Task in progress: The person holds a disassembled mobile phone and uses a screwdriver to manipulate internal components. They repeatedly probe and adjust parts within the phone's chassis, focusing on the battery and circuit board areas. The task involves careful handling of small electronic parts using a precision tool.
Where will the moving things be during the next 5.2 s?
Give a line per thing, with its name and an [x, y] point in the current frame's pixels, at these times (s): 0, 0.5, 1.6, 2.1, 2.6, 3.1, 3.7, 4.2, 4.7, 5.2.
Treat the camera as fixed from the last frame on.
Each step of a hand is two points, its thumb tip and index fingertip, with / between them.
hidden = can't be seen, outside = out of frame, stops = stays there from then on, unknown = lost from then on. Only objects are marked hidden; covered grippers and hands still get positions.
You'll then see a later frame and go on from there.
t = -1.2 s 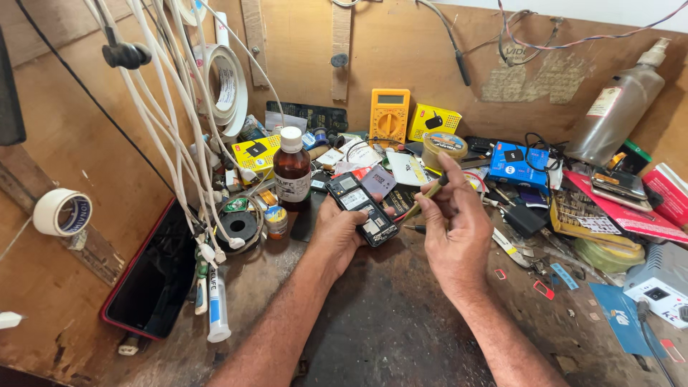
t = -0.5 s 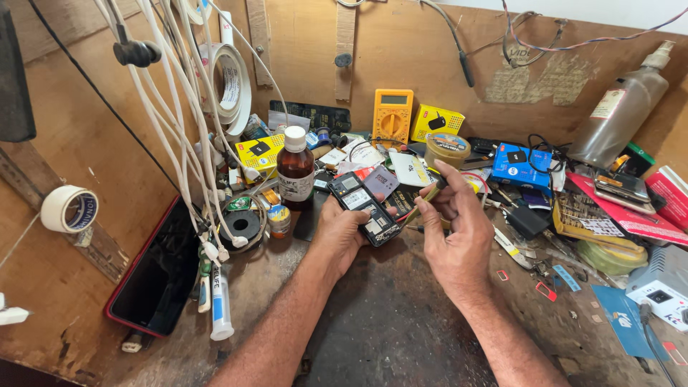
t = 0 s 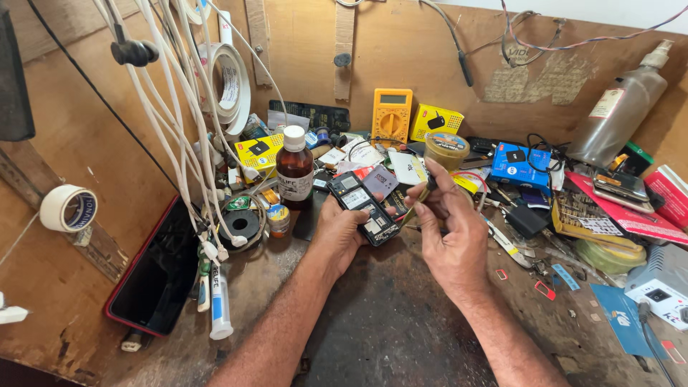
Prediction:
black disassembled mobile phone: [363, 209] [364, 208] [364, 208] [396, 202] [421, 214] [387, 195] [371, 206] stops
yellow precision screwdriver with black cap: [417, 203] [418, 203] [431, 198] [458, 197] [465, 195] [460, 196] [456, 195] [412, 210] stops
left hand: [367, 215]/[362, 182] [367, 216]/[365, 183] [369, 216]/[364, 183] [402, 217]/[401, 189] [406, 226]/[425, 196] [397, 208]/[403, 183] [336, 183]/[374, 174] [336, 187]/[372, 183] stops
right hand: [415, 204]/[429, 162] [420, 200]/[430, 163] [439, 193]/[452, 152] [469, 191]/[487, 158] [469, 190]/[492, 158] [468, 189]/[490, 159] [458, 186]/[485, 156] [410, 204]/[434, 170] [405, 206]/[430, 172] [400, 208]/[420, 163]

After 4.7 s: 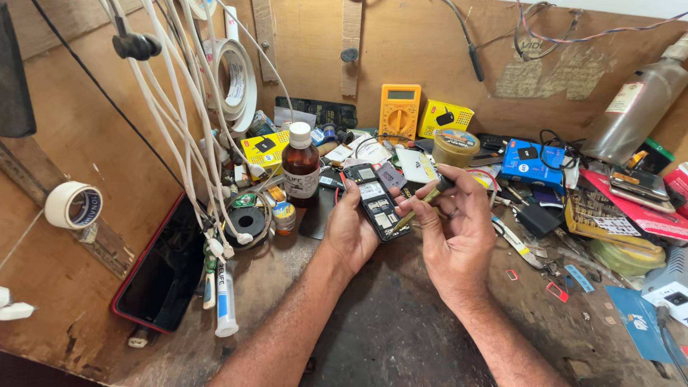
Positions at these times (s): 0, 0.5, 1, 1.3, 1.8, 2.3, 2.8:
black disassembled mobile phone: [375, 202] [376, 202] [376, 203] [377, 203] [403, 194] [384, 186] [378, 197]
yellow precision screwdriver with black cap: [420, 205] [416, 205] [414, 206] [429, 200] [476, 189] [474, 194] [463, 196]
left hand: [346, 184]/[380, 179] [348, 181]/[381, 178] [351, 183]/[383, 180] [350, 183]/[382, 180] [419, 198]/[394, 151] [366, 172]/[392, 170] [393, 210]/[387, 173]
right hand: [414, 202]/[440, 168] [409, 205]/[429, 159] [411, 201]/[427, 160] [435, 193]/[453, 154] [488, 182]/[513, 151] [486, 182]/[510, 152] [466, 184]/[490, 156]

